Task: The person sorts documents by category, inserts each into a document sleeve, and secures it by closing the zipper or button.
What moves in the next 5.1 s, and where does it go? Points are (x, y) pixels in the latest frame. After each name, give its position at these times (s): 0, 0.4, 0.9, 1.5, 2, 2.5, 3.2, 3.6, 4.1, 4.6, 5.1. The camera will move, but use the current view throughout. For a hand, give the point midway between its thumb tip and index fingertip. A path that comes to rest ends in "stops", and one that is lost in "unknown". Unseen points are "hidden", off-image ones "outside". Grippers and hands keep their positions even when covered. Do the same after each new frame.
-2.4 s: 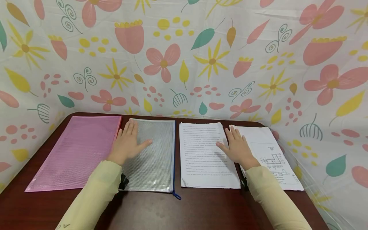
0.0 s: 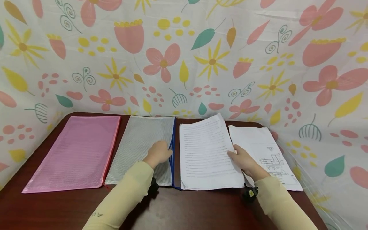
clear mesh sleeve with blue zipper: (145, 148) (146, 147) (146, 147) (146, 147) (147, 147) (147, 147) (148, 147) (149, 147) (151, 147) (154, 146) (156, 147)
white printed text document: (208, 153) (209, 149) (204, 146) (199, 140) (192, 145) (192, 145) (188, 144) (186, 144) (184, 144) (182, 146) (181, 147)
left hand: (173, 152) (175, 148) (175, 149) (175, 150) (177, 150) (177, 149) (178, 150) (179, 149) (181, 150) stops
right hand: (234, 149) (236, 146) (228, 142) (223, 136) (218, 142) (221, 144) (217, 144) (215, 144) (213, 144) stops

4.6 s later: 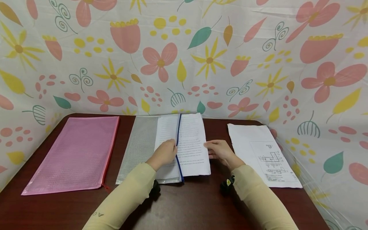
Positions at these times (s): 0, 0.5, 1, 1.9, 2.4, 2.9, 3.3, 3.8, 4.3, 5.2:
clear mesh sleeve with blue zipper: (153, 146) (154, 147) (155, 147) (158, 146) (159, 145) (161, 145) (163, 145) (164, 146) stops
white printed text document: (181, 145) (180, 146) (180, 145) (175, 144) (172, 144) (168, 144) (164, 144) (163, 144) stops
left hand: (182, 149) (182, 149) (182, 149) (185, 148) (185, 147) (186, 146) (187, 146) (187, 147) (189, 147) (194, 166)
right hand: (210, 144) (211, 145) (211, 146) (207, 144) (204, 144) (200, 144) (196, 144) (193, 145) (191, 155) (202, 187)

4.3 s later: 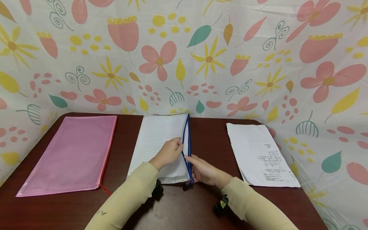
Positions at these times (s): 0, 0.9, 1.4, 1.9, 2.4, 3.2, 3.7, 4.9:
white printed text document: (162, 145) (159, 149) (164, 153) stops
left hand: (188, 147) (193, 165) unknown
right hand: (190, 155) (201, 187) (199, 186) (198, 180) (198, 176) (197, 164) (196, 161) (200, 150)

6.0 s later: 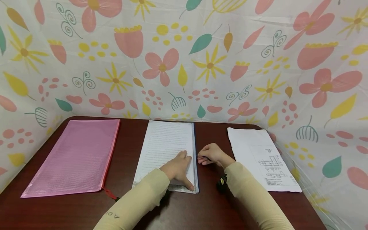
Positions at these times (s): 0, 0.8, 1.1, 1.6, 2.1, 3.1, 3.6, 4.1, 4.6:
clear mesh sleeve with blue zipper: (168, 153) (169, 153) (170, 154) (172, 156) (173, 156) (173, 156) (173, 156) (175, 156) (183, 154)
white printed text document: (168, 152) (168, 152) (168, 152) (168, 152) (168, 152) (168, 152) (168, 152) (173, 152) (181, 152)
left hand: (199, 172) (199, 172) (199, 172) (203, 175) (203, 177) (203, 175) (203, 175) (206, 174) (214, 172)
right hand: (204, 156) (204, 148) (204, 145) (207, 141) (207, 136) (206, 125) (206, 120) (211, 128) (215, 135)

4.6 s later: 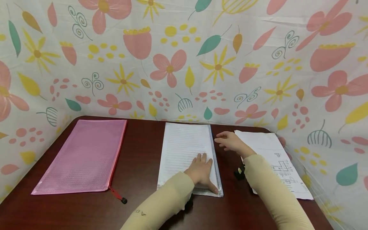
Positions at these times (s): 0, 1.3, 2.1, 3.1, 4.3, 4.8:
clear mesh sleeve with blue zipper: (189, 156) (198, 154) stops
pink mesh sleeve with red zipper: (86, 154) (86, 154) (86, 154) (86, 154) (124, 151) (138, 152)
white printed text document: (188, 155) (197, 153) stops
white technical drawing document: (270, 162) (264, 160) (266, 161) (266, 162) (266, 163) (262, 149)
left hand: (221, 175) (204, 154) (166, 147) (124, 156) (153, 155) (168, 157)
right hand: (222, 137) (255, 153) (269, 159) (285, 170) (296, 177) (293, 159)

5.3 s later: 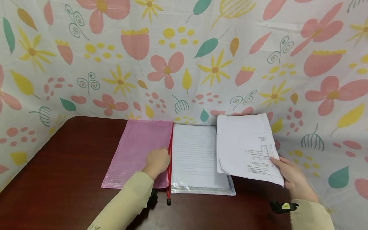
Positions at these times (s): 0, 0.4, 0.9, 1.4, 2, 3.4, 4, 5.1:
pink mesh sleeve with red zipper: (143, 153) (148, 153) (155, 154) stops
white technical drawing document: (243, 150) (231, 149) (222, 155) (217, 159) (214, 153) (206, 155) (200, 154) (195, 154)
left hand: (171, 156) (176, 156) (183, 158) stops

